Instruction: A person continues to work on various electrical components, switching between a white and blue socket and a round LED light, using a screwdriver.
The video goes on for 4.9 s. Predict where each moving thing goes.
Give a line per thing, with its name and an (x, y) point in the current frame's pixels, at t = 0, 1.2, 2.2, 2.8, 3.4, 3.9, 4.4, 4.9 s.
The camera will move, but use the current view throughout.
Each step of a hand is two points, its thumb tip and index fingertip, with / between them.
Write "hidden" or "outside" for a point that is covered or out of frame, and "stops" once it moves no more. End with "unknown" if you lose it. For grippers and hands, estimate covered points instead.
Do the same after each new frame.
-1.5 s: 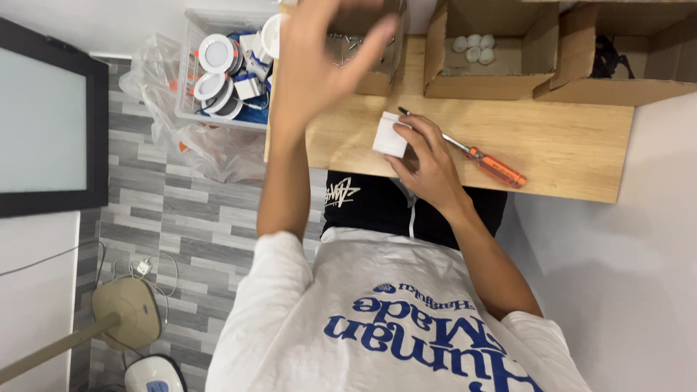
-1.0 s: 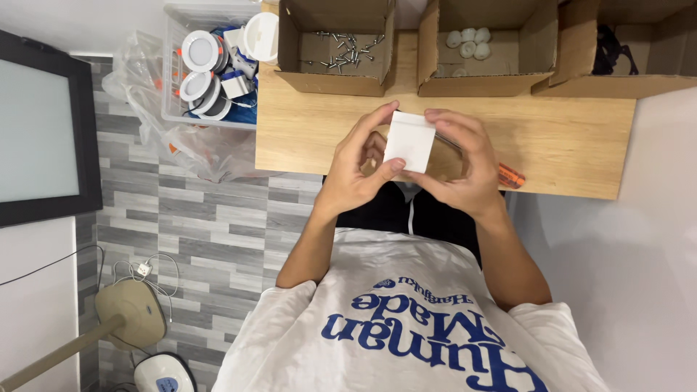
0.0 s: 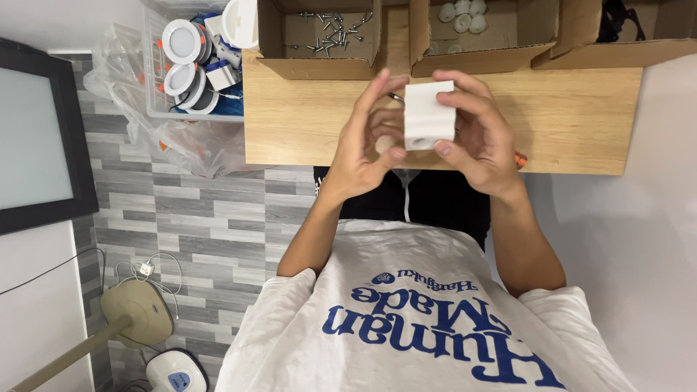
white plastic socket housing: (429, 114) (427, 134) (435, 125) (436, 123) (436, 125) (432, 136) (425, 134) (424, 128)
left hand: (404, 151)/(387, 77) (409, 151)/(406, 91) (429, 160)/(412, 98) (431, 158)/(414, 98) (431, 159)/(414, 100) (419, 158)/(408, 100) (406, 151)/(403, 97) (422, 167)/(396, 102)
right hand: (437, 142)/(440, 99) (440, 154)/(451, 97) (432, 135)/(434, 115) (433, 132)/(435, 112) (434, 131)/(435, 114) (452, 137)/(433, 106) (477, 133)/(470, 129) (470, 139)/(452, 108)

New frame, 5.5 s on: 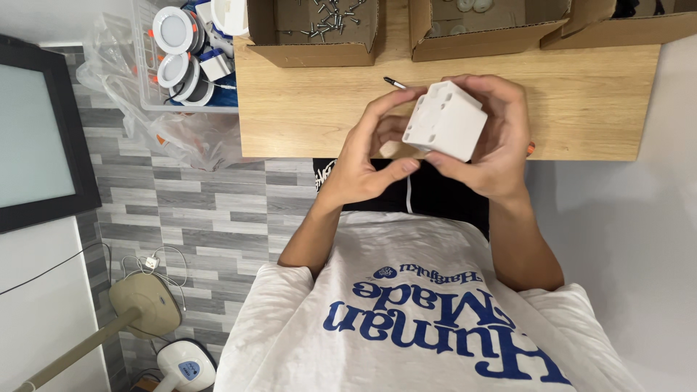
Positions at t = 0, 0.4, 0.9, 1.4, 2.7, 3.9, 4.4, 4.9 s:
white plastic socket housing: (445, 121) (427, 130) (435, 126) (432, 121) (422, 121) hidden hidden hidden
left hand: (425, 164)/(415, 90) (412, 157)/(410, 90) (421, 178)/(417, 92) (421, 152)/(417, 97) (422, 160)/(399, 86) (401, 122)/(394, 128) (408, 122)/(400, 119) (407, 120)/(399, 112)
right hand: (424, 159)/(474, 80) (422, 172)/(448, 86) (429, 163)/(450, 86) (432, 156)/(451, 79) (428, 144)/(432, 92) unknown

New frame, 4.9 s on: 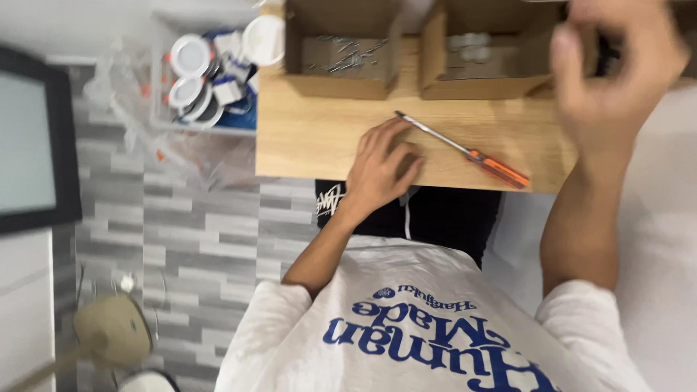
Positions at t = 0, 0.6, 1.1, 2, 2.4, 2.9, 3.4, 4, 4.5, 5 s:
white and blue socket: hidden (254, 67) (254, 67) (253, 80) (230, 65) (314, 144) (464, 198) (465, 193) (466, 178) (465, 179)
small round white rubber cap: hidden hidden hidden hidden hidden (327, 144) (439, 188) (438, 184) (440, 177) (440, 179)
left hand: (422, 159)/(417, 152) (369, 154)/(359, 168) (271, 58)/(248, 45) (284, 96)/(265, 80) (267, 88)/(245, 77) (339, 155)/(312, 142) (439, 201)/(432, 181) (444, 194)/(451, 179) (458, 194)/(441, 166) (456, 199)/(438, 170)
right hand: (558, 22)/(574, 10) (393, 157)/(402, 156) (383, 155)/(387, 158) (385, 162)/(390, 168) (387, 160)/(391, 163) (402, 177)/(412, 151) (427, 201)/(448, 159) (429, 195)/(446, 155) stops

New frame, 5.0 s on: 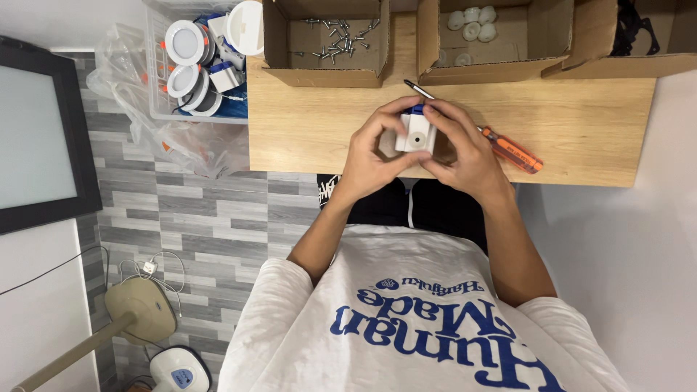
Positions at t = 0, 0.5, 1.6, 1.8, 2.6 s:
small round white rubber cap: (417, 139) (416, 139) (417, 143) (418, 140) (439, 115)
left hand: (432, 158)/(413, 129) (427, 156)/(412, 128) (418, 148)/(430, 133) (423, 146)/(429, 131) (441, 125)/(450, 101)

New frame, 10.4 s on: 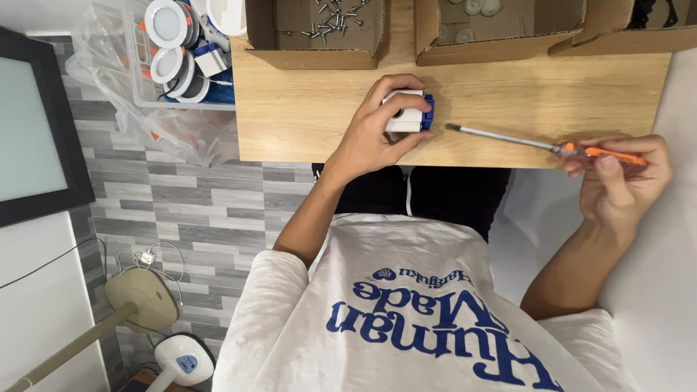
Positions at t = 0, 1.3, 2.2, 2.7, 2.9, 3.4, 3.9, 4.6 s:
orange-handled screwdriver: (556, 148) (531, 144) (528, 142) (525, 144) (526, 146) (532, 141) (529, 143) (530, 146)
right hand: (602, 154)/(612, 150) (567, 148)/(574, 141) (573, 140)/(571, 135) (566, 148)/(569, 129) (576, 136)/(564, 140) (561, 157)/(589, 152) (572, 148)/(578, 140) (575, 143)/(572, 145)

